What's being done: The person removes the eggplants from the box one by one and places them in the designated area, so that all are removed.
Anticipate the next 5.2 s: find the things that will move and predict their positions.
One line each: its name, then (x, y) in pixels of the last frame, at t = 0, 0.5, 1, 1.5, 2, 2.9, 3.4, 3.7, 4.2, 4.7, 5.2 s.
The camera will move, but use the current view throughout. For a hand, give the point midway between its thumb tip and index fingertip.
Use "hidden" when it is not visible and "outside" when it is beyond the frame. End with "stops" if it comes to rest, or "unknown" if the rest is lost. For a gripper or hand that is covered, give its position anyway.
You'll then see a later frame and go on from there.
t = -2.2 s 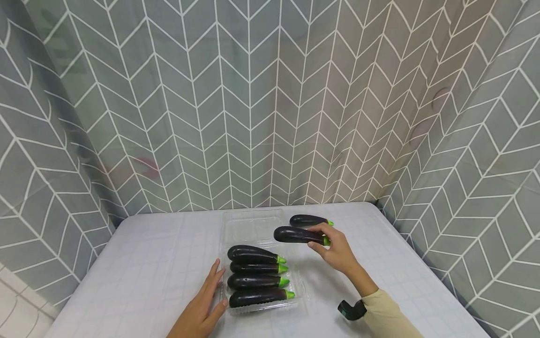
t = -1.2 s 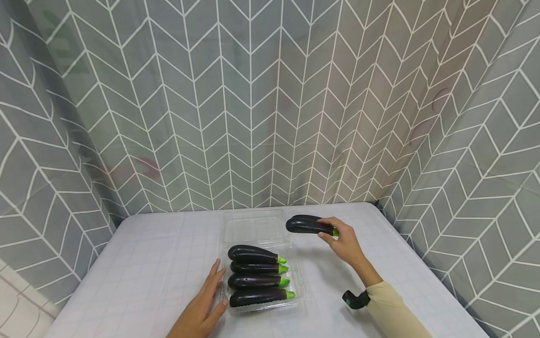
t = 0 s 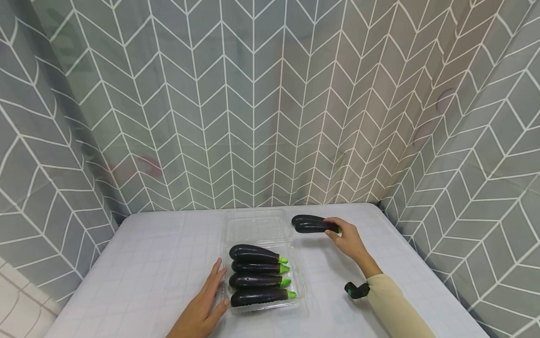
right hand: (325, 228) (323, 228) (323, 229) (323, 231) (323, 231) (324, 231) (325, 230) (321, 228) (304, 231) (292, 239) (280, 245)

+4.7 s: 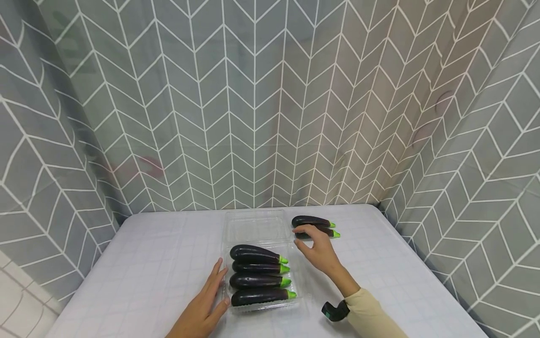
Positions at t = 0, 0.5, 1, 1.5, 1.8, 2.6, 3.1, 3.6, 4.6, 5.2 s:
dark purple eggplant with green stem: (256, 254) (256, 254) (256, 254) (256, 254) (256, 254) (256, 257) (257, 255) (257, 255) (262, 249) (272, 245)
right hand: (292, 239) (281, 245) (270, 253) (268, 258) (267, 260) (266, 262) (266, 262) (267, 261) (272, 254) (281, 249)

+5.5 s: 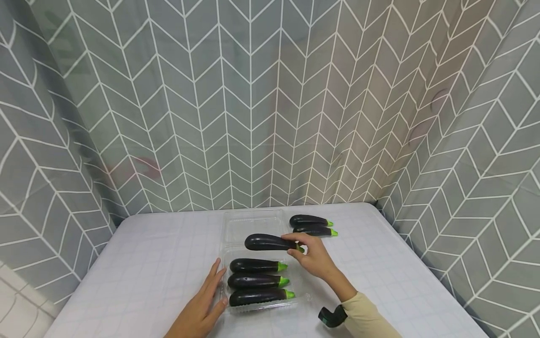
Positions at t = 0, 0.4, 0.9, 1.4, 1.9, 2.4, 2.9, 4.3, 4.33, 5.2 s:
dark purple eggplant with green stem: (273, 243) (280, 242) (288, 240) (298, 236) (305, 235) (312, 233) (316, 233) (316, 239) stops
right hand: (283, 247) (290, 246) (298, 243) (308, 241) (315, 239) (322, 236) (325, 236) (327, 241) stops

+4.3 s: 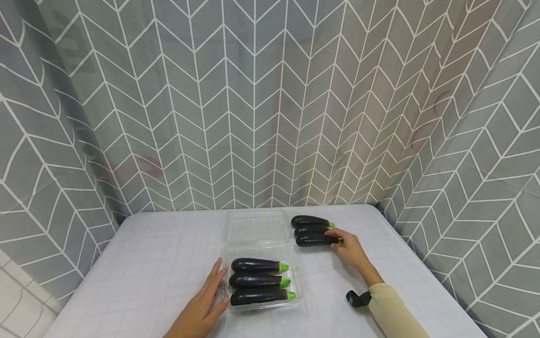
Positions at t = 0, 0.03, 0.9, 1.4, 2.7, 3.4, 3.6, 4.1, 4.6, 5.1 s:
right hand: (329, 242) (329, 242) (329, 243) (331, 242) (313, 234) (297, 239) (293, 241) (284, 247) (276, 252) (269, 258)

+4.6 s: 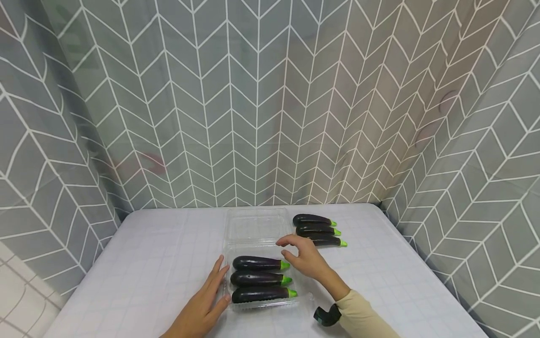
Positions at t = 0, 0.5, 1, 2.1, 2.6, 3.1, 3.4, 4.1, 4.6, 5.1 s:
dark purple eggplant with green stem: (260, 264) (260, 264) (260, 263) (260, 260) (263, 261) (263, 258) (263, 255) (264, 252) (267, 247) (271, 244)
right hand: (278, 251) (271, 256) (266, 264) (265, 259) (266, 264) (268, 259) (267, 257) (268, 254) (270, 251) (276, 247)

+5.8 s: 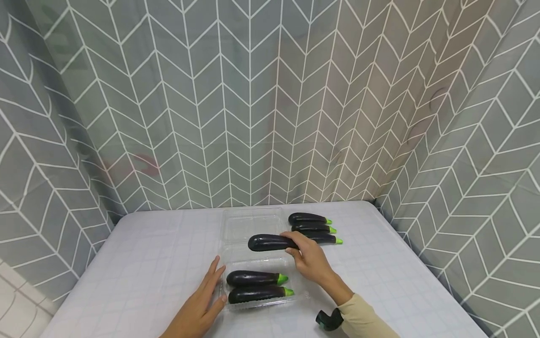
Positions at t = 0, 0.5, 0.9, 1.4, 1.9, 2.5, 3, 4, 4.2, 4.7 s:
dark purple eggplant with green stem: (276, 243) (284, 239) (291, 238) (299, 237) (308, 236) (315, 238) (319, 240) (320, 247) stops
right hand: (281, 245) (288, 242) (295, 241) (304, 239) (313, 239) (323, 240) (327, 243) (327, 249) stops

